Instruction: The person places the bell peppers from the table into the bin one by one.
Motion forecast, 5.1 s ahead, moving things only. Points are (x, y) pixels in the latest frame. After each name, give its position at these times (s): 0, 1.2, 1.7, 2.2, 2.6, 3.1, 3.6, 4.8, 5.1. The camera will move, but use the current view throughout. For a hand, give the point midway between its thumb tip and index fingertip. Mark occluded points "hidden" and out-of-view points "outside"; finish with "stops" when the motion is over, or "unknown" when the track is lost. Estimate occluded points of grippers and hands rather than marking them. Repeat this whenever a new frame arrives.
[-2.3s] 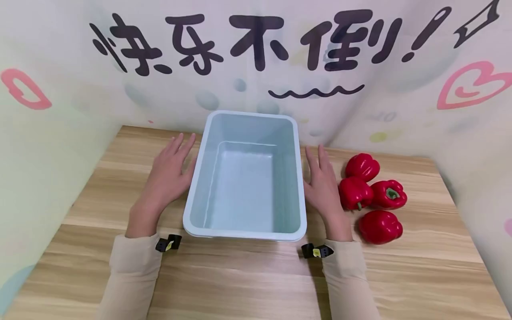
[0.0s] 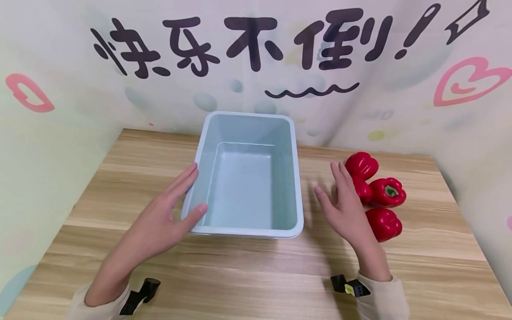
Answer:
right hand: (321, 176) (352, 192) (363, 200) (379, 211) (389, 222) (387, 221) (380, 216) (374, 214) (373, 213)

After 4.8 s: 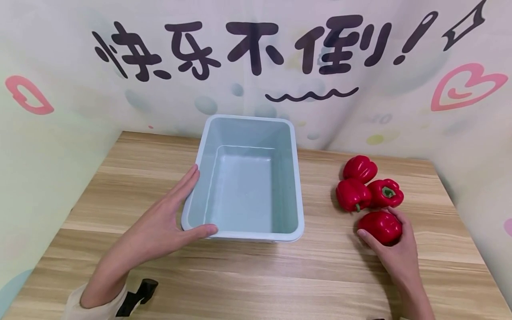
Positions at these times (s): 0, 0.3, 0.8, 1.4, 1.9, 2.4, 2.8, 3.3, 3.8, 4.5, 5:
red bell pepper: (380, 228) (379, 227) (378, 225) (379, 218) (381, 211) (377, 205) (372, 201) (361, 196) (350, 191) (342, 181) (337, 174)
right hand: (374, 217) (372, 216) (371, 215) (371, 207) (373, 201) (368, 195) (363, 190) (351, 185) (341, 181) (332, 173) (327, 166)

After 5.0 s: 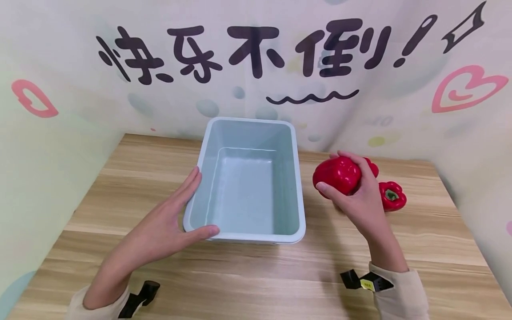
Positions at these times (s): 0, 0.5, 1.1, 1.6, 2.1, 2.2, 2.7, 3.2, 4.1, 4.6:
red bell pepper: (337, 176) (326, 171) (318, 166) (311, 160) (302, 159) (300, 159) (289, 159) (281, 160) (273, 167) (241, 214)
right hand: (327, 168) (316, 164) (308, 160) (301, 156) (292, 156) (290, 156) (279, 158) (269, 161) (260, 170) (254, 169)

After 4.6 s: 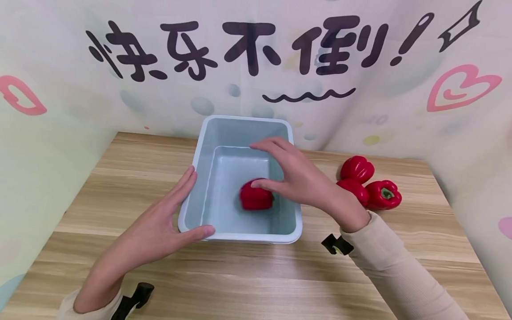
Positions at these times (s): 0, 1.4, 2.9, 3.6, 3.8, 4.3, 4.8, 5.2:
red bell pepper: (354, 191) (354, 191) (354, 191) (354, 191) (354, 191) (350, 202) stops
left hand: (204, 198) (205, 197) (208, 185) stops
right hand: (251, 168) (290, 168) (330, 184) (359, 201) (360, 201) (355, 200) (351, 191) (348, 189)

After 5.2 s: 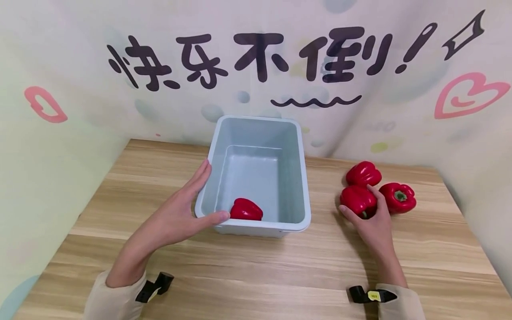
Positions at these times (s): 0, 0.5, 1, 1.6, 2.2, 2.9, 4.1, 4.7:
red bell pepper: (358, 200) (357, 200) (356, 197) (357, 187) (355, 186) (335, 194) (326, 205) (319, 208)
right hand: (355, 195) (353, 194) (353, 190) (352, 181) (348, 182) (328, 191) (315, 201) (308, 205)

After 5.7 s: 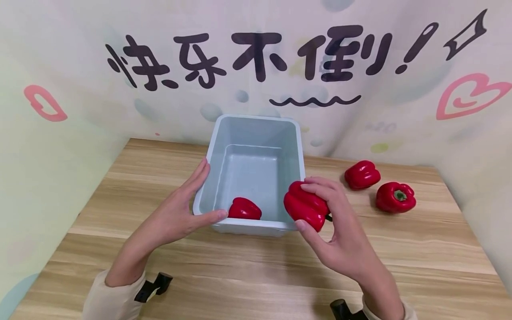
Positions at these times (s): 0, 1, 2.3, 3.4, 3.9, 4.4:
red bell pepper: (306, 206) (299, 208) (287, 202) (266, 186) stops
right hand: (297, 207) (290, 210) (285, 202) (297, 200) (303, 199) (318, 196)

